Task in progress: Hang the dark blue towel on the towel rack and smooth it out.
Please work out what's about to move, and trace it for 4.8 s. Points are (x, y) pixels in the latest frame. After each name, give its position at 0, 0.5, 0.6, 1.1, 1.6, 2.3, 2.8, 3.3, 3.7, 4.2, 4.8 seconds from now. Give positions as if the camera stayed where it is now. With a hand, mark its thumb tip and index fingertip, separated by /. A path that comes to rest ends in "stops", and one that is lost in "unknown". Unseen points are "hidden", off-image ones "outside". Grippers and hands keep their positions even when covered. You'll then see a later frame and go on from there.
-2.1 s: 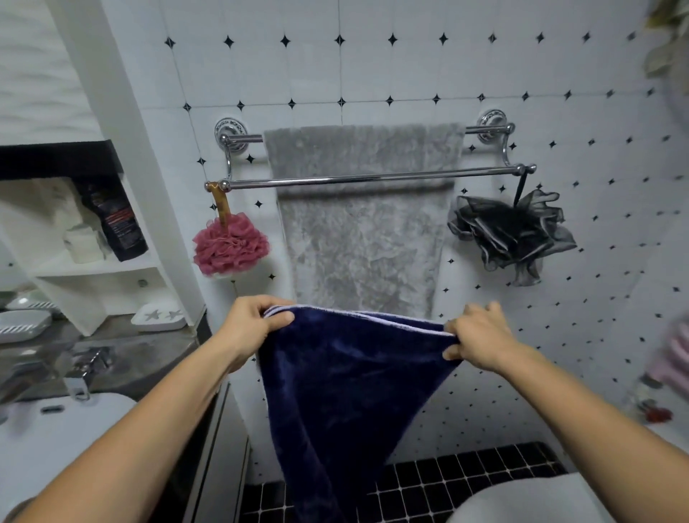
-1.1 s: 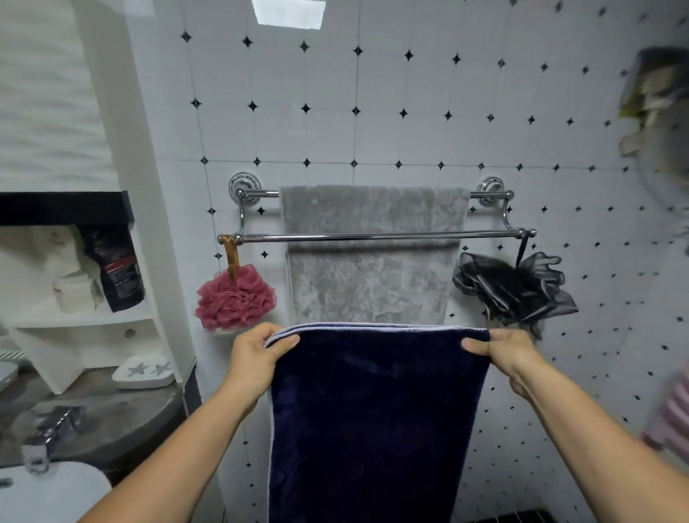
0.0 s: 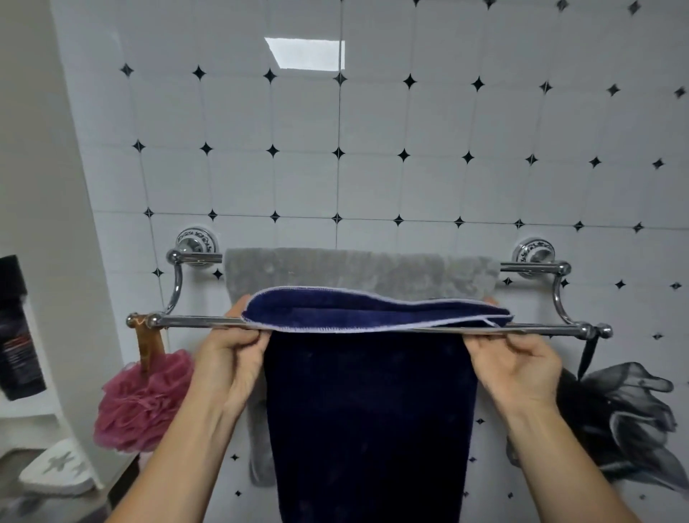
dark blue towel: (371, 410) (352, 429) (349, 431) (348, 452) (353, 445) (358, 433) (347, 437) (350, 442) (341, 461) (335, 454) (347, 449)
left hand: (261, 334)/(268, 299) (271, 313)/(247, 304) (267, 312)/(244, 310) (270, 309)/(260, 336) (253, 420)/(231, 461) outside outside/(216, 509) (247, 334)/(227, 359) (244, 353)/(238, 368) (205, 297)/(201, 323) (212, 305)/(207, 327)
right hand: (501, 329)/(483, 301) (466, 311)/(469, 314) (468, 312)/(472, 323) (480, 314)/(470, 335) (469, 433)/(467, 473) outside (459, 518)/outside (453, 338)/(456, 342) (472, 345)/(464, 354) (482, 335)/(472, 343) (470, 343)/(492, 345)

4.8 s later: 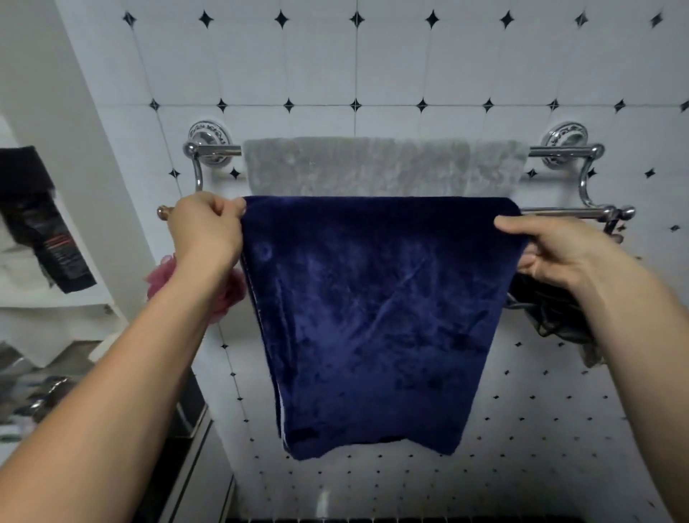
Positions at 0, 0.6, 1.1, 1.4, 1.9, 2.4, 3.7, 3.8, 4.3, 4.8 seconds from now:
left hand: (238, 195)/(237, 217) (238, 204)/(239, 226) (233, 205)/(238, 225) (227, 200)/(228, 212) (237, 207)/(235, 218) (258, 250)/(241, 263) (260, 205)/(233, 220) (258, 212)/(236, 225) (250, 202)/(249, 205) (247, 206)/(236, 213)
right hand: (492, 227)/(515, 225) (480, 228)/(486, 228) (481, 241)/(490, 240) (483, 227)/(483, 230) (489, 223)/(488, 223) (477, 249)/(474, 242) (472, 222)/(459, 225) (499, 207)/(475, 216) (511, 226)/(533, 222) (520, 217)/(521, 224)

